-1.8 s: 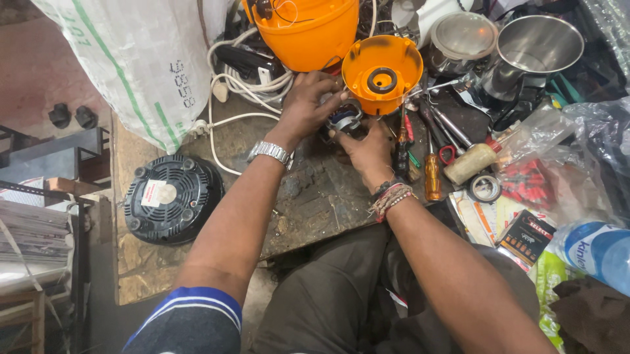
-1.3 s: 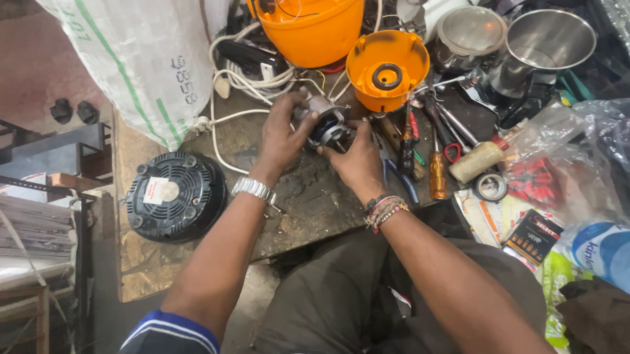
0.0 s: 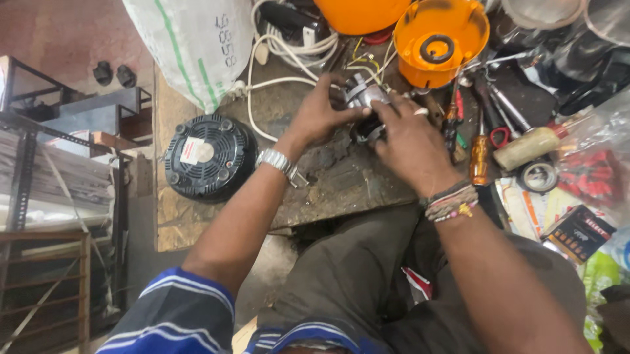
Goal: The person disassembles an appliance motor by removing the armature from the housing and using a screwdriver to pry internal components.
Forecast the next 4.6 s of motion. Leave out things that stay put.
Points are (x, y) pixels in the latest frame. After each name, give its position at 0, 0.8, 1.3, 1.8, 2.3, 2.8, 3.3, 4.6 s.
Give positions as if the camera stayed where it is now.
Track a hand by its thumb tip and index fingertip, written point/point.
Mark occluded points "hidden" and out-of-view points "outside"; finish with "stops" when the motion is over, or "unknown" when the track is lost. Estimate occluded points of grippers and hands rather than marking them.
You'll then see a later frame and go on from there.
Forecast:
silver and black electric motor: (368, 106) (378, 103) (379, 101) (379, 102) (383, 102) (383, 98) (380, 127) (380, 143)
left hand: (365, 116)/(342, 84) (307, 177)/(307, 165) (290, 128)/(286, 121) (270, 149)/(266, 143) (362, 112)/(341, 72) (384, 112)/(367, 63) (382, 146)/(371, 89) (375, 105)/(374, 99)
right hand: (375, 145)/(375, 99) (394, 125)/(398, 89) (394, 124)/(398, 87) (395, 122)/(399, 86) (395, 123)/(398, 88) (400, 128)/(404, 88) (395, 159)/(405, 122) (382, 156)/(389, 114)

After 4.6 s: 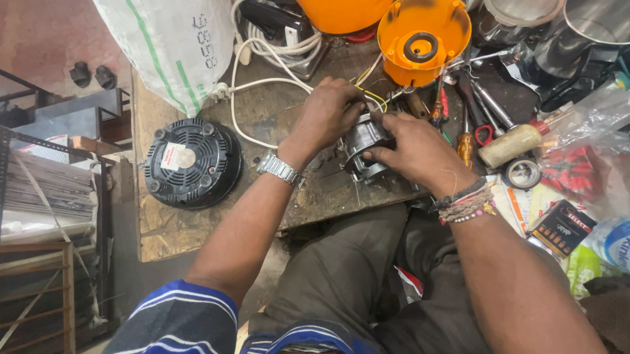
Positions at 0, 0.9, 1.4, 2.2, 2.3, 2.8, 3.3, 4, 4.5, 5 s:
small green-handled screwdriver: (445, 136) (445, 136) (445, 136) (445, 136) (445, 136) (439, 112) (432, 85) (399, 87) (400, 86) (392, 86)
left hand: (360, 106)/(358, 100) (360, 96)/(356, 95) (354, 102)/(355, 94) (368, 124)/(358, 99) (368, 123)/(359, 99) (367, 126)/(359, 101) (371, 123)/(363, 99) stops
right hand: (368, 157)/(374, 115) (367, 157)/(374, 115) (368, 157)/(374, 114) (457, 125)/(458, 113) (449, 130)/(454, 116) (445, 127)/(463, 108) (441, 83)/(445, 75) (413, 68)/(416, 70) (415, 65)/(417, 66) (392, 68)/(400, 66)

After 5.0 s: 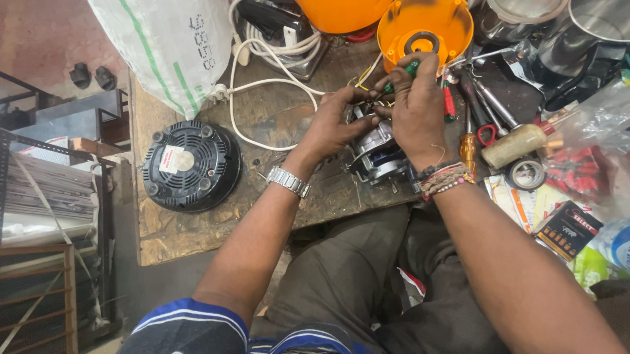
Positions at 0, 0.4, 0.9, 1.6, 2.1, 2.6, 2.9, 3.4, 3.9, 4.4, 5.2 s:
small green-handled screwdriver: (392, 87) (401, 90) (394, 102) (389, 105) (384, 105) hidden hidden hidden hidden hidden hidden
right hand: (392, 68)/(400, 65) (413, 75)/(408, 71) (403, 92)/(401, 92) (396, 111)/(390, 99) (392, 108)/(384, 102) (366, 106)/(384, 101) (367, 106)/(386, 101) (368, 105)/(384, 104) (378, 110)/(381, 106) (380, 109)/(383, 104) (358, 110)/(373, 102)

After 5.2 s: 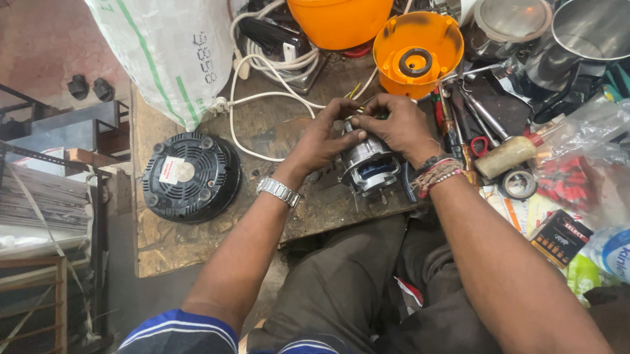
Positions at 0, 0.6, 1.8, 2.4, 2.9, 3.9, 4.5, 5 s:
right hand: (355, 122)/(370, 115) (377, 117)/(379, 112) (370, 120)/(375, 115) (358, 121)/(368, 115) (372, 121)/(375, 113) (372, 121)/(369, 110) (374, 119)/(372, 109) (361, 121)/(371, 110)

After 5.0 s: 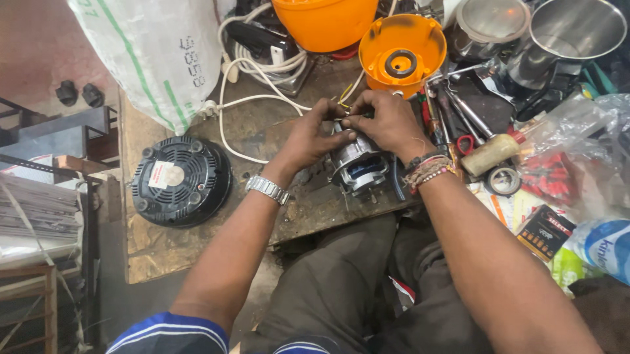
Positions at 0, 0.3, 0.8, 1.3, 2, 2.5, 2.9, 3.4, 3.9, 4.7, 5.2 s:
small green-handled screwdriver: hidden hidden hidden hidden (375, 102) (377, 112) (372, 111) (376, 118) (376, 115) (367, 119) (363, 118)
left hand: (353, 137)/(343, 116) (351, 138)/(341, 118) (349, 138)/(339, 118) (353, 136)/(342, 115) (355, 135)/(343, 114) (357, 135)/(344, 113) (359, 136)/(345, 107) (359, 137)/(348, 91) (358, 137)/(347, 97) (347, 115)/(346, 114) (343, 114)/(345, 116)
right hand: (349, 122)/(358, 111) (345, 121)/(357, 113) (341, 123)/(349, 116) (358, 121)/(358, 112) (379, 105)/(372, 98) (363, 121)/(364, 110) (357, 116)/(360, 108) (386, 124)/(380, 113) (377, 118)/(376, 110) (367, 125)/(370, 118) (361, 125)/(365, 117)

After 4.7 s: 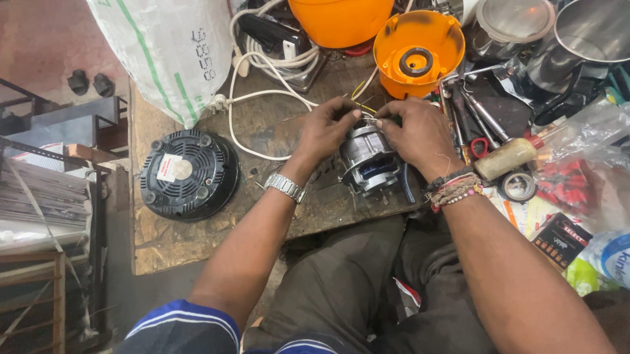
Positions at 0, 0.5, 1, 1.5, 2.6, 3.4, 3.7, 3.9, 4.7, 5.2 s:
right hand: (379, 125)/(382, 117) (372, 125)/(376, 116) (364, 124)/(367, 114) (364, 118)/(369, 114) (368, 121)/(374, 115) (368, 122)/(371, 111) (369, 119)/(372, 112) (379, 117)/(381, 109) (364, 125)/(362, 114) (360, 121)/(370, 118)

